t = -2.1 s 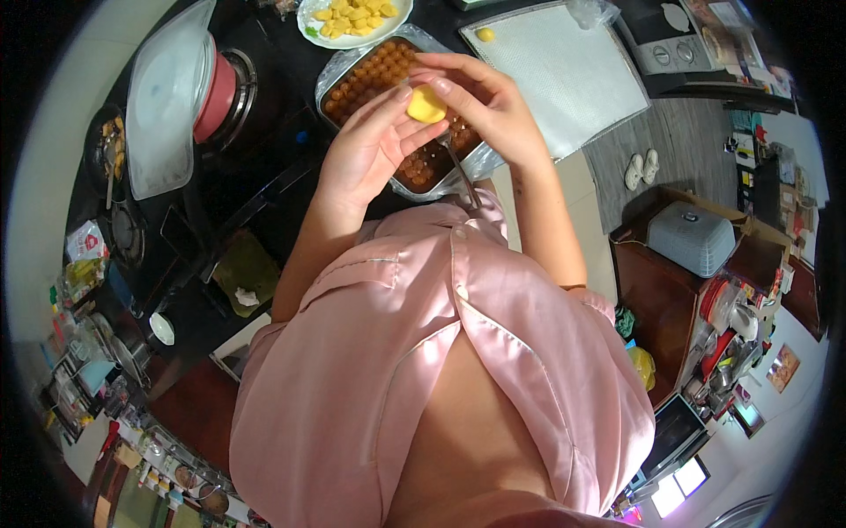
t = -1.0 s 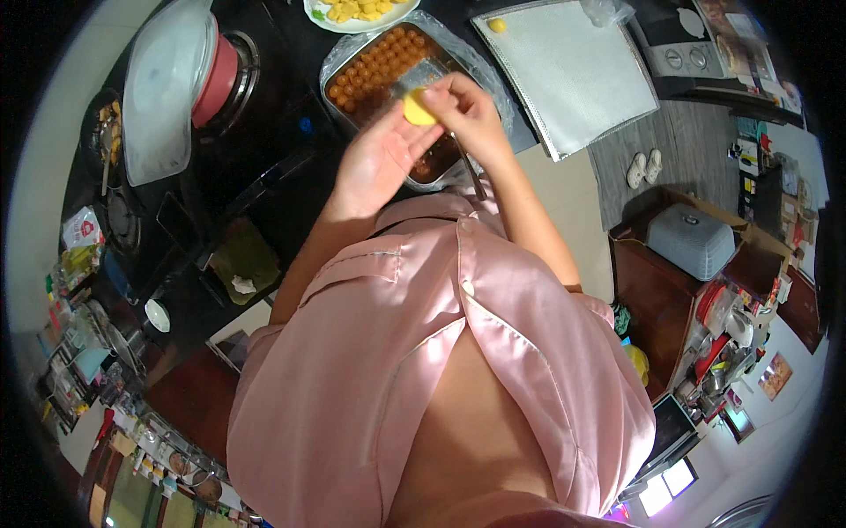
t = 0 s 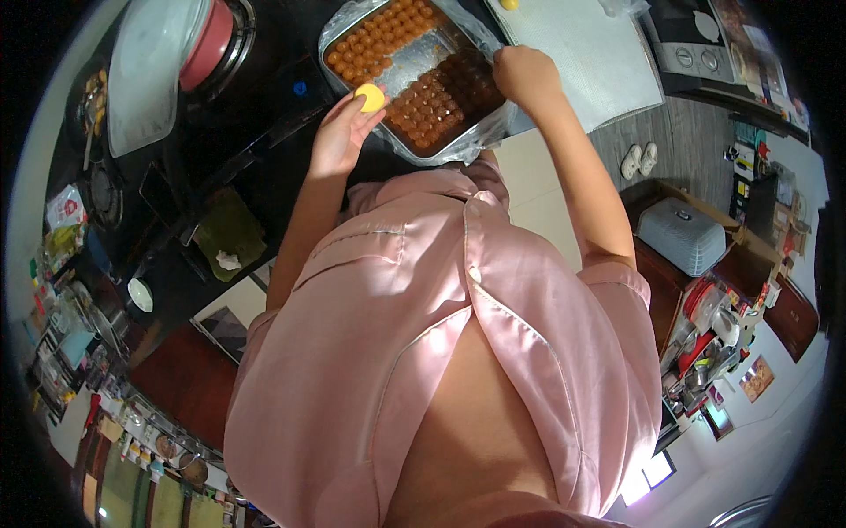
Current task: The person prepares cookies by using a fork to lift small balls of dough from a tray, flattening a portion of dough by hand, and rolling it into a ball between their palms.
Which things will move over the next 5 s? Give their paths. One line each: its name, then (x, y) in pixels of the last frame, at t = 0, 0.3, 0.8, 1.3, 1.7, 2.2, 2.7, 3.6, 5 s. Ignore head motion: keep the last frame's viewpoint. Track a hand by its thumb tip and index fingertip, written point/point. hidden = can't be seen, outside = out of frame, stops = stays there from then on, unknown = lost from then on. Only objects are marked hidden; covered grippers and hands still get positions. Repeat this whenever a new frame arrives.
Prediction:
metal fork: (492, 63) (487, 55) (490, 55) (508, 71) (506, 93) (490, 93) (499, 68) (507, 83) (484, 104)
right hand: (499, 65)/(507, 68) (499, 60)/(498, 56) (500, 56)/(505, 51) (520, 78)/(521, 84) (517, 96)/(522, 92) (503, 95)/(508, 93) (503, 76)/(509, 75) (516, 84)/(525, 82) (493, 112)/(493, 111)

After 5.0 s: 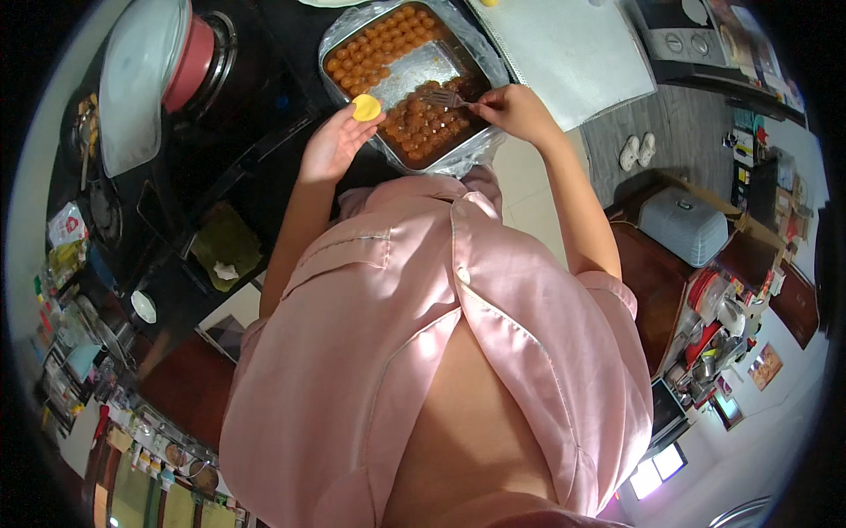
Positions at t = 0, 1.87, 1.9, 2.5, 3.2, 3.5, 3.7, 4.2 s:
yellow dough piece: (366, 108) (355, 110) (356, 110) (354, 111) (393, 86) (392, 84) (390, 80) (430, 112)
metal fork: (468, 103) (448, 100) (446, 103) (427, 116) (440, 80) (449, 86) (483, 106) (458, 85)
brown filling ball: hidden hidden hidden (385, 131) (392, 78) (392, 80) (389, 79) (425, 109)
left hand: (350, 106)/(370, 101) (339, 110)/(357, 103) (340, 110)/(356, 104) (344, 112)/(352, 104) (372, 78)/(400, 77) (376, 82)/(394, 76) (381, 82)/(395, 69) (410, 107)/(426, 79)
right hand: (479, 110)/(480, 109) (458, 101)/(468, 96) (454, 103)/(464, 97) (434, 118)/(445, 125) (468, 99)/(467, 91) (472, 108)/(470, 96) (490, 122)/(490, 112) (440, 133)/(431, 95)

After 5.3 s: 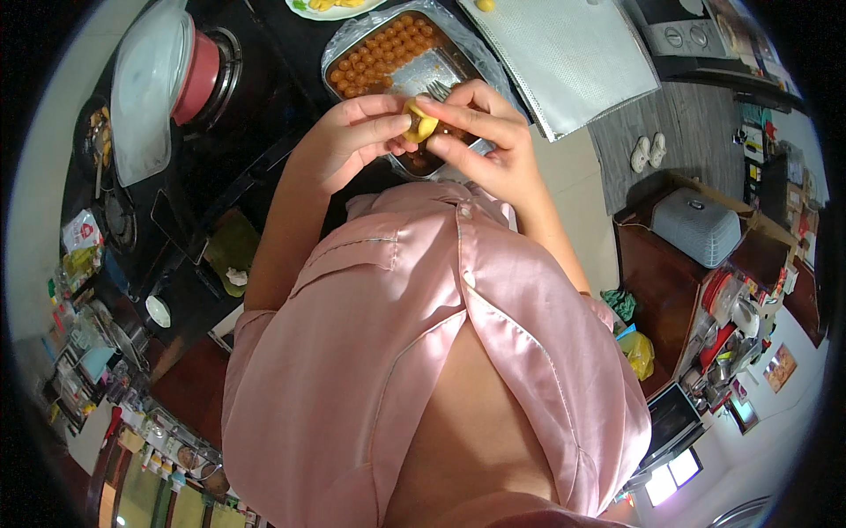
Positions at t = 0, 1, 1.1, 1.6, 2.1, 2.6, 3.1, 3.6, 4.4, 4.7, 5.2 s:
yellow dough piece: (420, 123) (424, 126) (427, 126) (414, 119) (439, 127) (433, 113) (444, 115) (445, 114) (440, 116) (437, 113) (433, 109)
brown filling ball: (412, 120) (417, 123) (420, 122) (425, 119) (429, 116) (433, 113) (440, 113) (444, 111) (441, 116) hidden hidden
left hand: (399, 117)/(425, 113) (412, 131)/(423, 118) (413, 130)/(425, 118) (409, 120)/(415, 115) (413, 118)/(432, 116) (387, 104)/(414, 102) (416, 106)/(455, 104) (401, 93)/(440, 95) (406, 101)/(439, 87) (413, 104)/(443, 85) (400, 88)/(432, 81)
right hand: (430, 147)/(421, 105) (426, 155)/(411, 97) (427, 144)/(422, 82) (423, 129)/(408, 82) (423, 148)/(404, 100) (416, 133)/(416, 73) (437, 125)/(446, 53) (429, 126)/(423, 74) (422, 138)/(413, 78) (419, 121)/(415, 62) (418, 116)/(404, 67)

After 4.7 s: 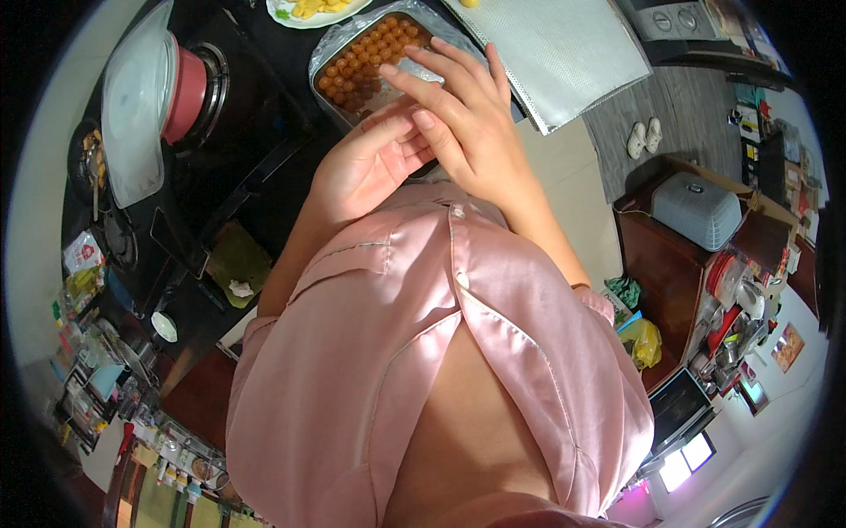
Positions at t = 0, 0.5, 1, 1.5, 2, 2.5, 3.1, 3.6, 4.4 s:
yellow dough piece: (426, 116) (421, 112) (423, 100) (430, 106) (430, 107) (422, 114) (422, 101) (421, 99) hidden
left hand: (401, 108)/(430, 87) (386, 94)/(418, 83) (394, 91)/(428, 77) (402, 96)/(437, 84) (398, 89)/(430, 74) (396, 89)/(434, 74) (392, 84)/(429, 80) (391, 78)/(446, 94) (373, 39)/(435, 36)
right hand: (408, 125)/(399, 66) (406, 120)/(388, 72) (447, 78)/(411, 62) (416, 118)/(401, 80) (437, 107)/(430, 62) (413, 134)/(408, 80) (476, 58)/(410, 54) (415, 121)/(406, 78) (321, 142)/(303, 86)

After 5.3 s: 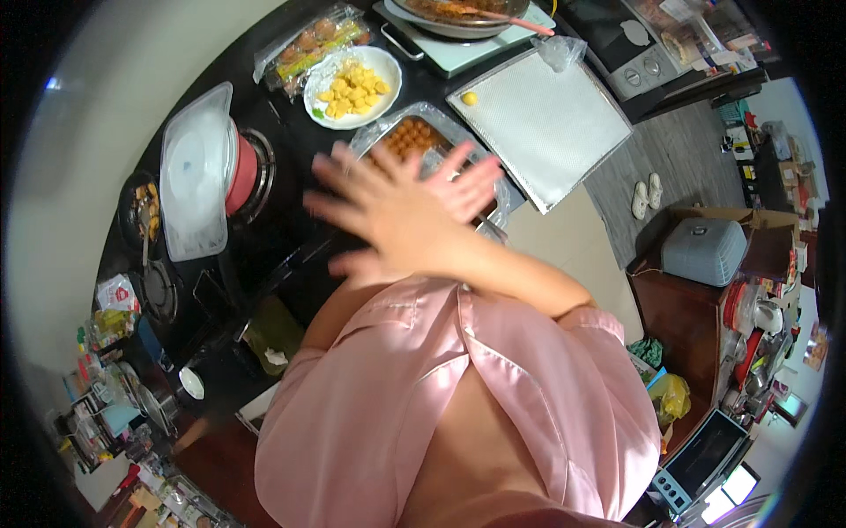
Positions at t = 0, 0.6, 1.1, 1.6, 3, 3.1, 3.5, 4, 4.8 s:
left hand: (403, 155)/(459, 140) (387, 142)/(456, 132) (369, 125)/(430, 106) (356, 138)/(419, 113) (387, 134)/(455, 124) (399, 136)/(473, 133) (392, 131)/(460, 125) (406, 139)/(472, 138) (364, 132)/(425, 106)
right hand: (353, 236)/(338, 168) (342, 207)/(333, 144) (340, 230)/(330, 158) (375, 167)/(366, 129) (347, 220)/(339, 151) (347, 194)/(345, 123) (368, 189)/(371, 123) (345, 187)/(339, 127) (353, 215)/(346, 144)

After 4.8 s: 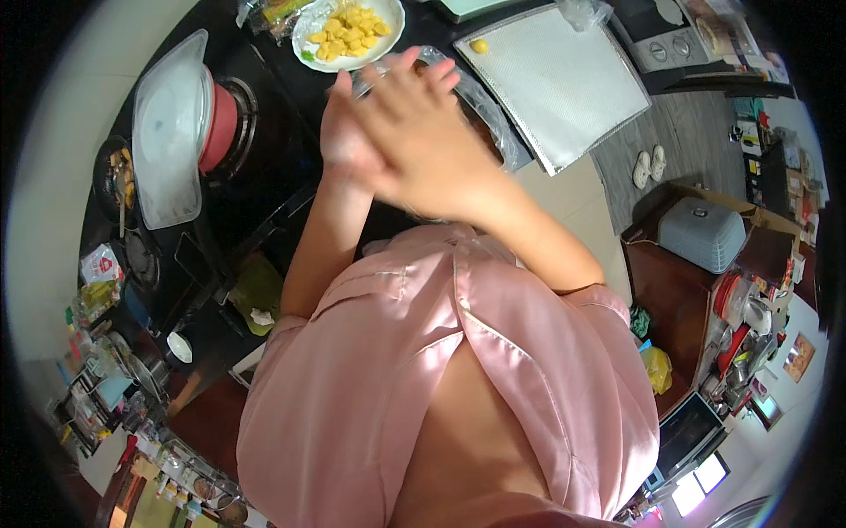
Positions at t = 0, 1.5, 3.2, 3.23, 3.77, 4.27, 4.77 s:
yellow dough piece: hidden (447, 113) (493, 37) stops
left hand: (345, 81)/(420, 50) (398, 83)/(462, 86) (357, 112)/(392, 103) (357, 114)/(392, 104) (337, 119)/(361, 108) (337, 121)/(362, 111) (371, 86)/(426, 65)
right hand: (335, 178)/(323, 96) (436, 145)/(447, 89) (484, 43)/(496, 34) (484, 44)/(496, 34) (423, 41)/(428, 31) (383, 34)/(390, 20) (356, 132)/(353, 72)

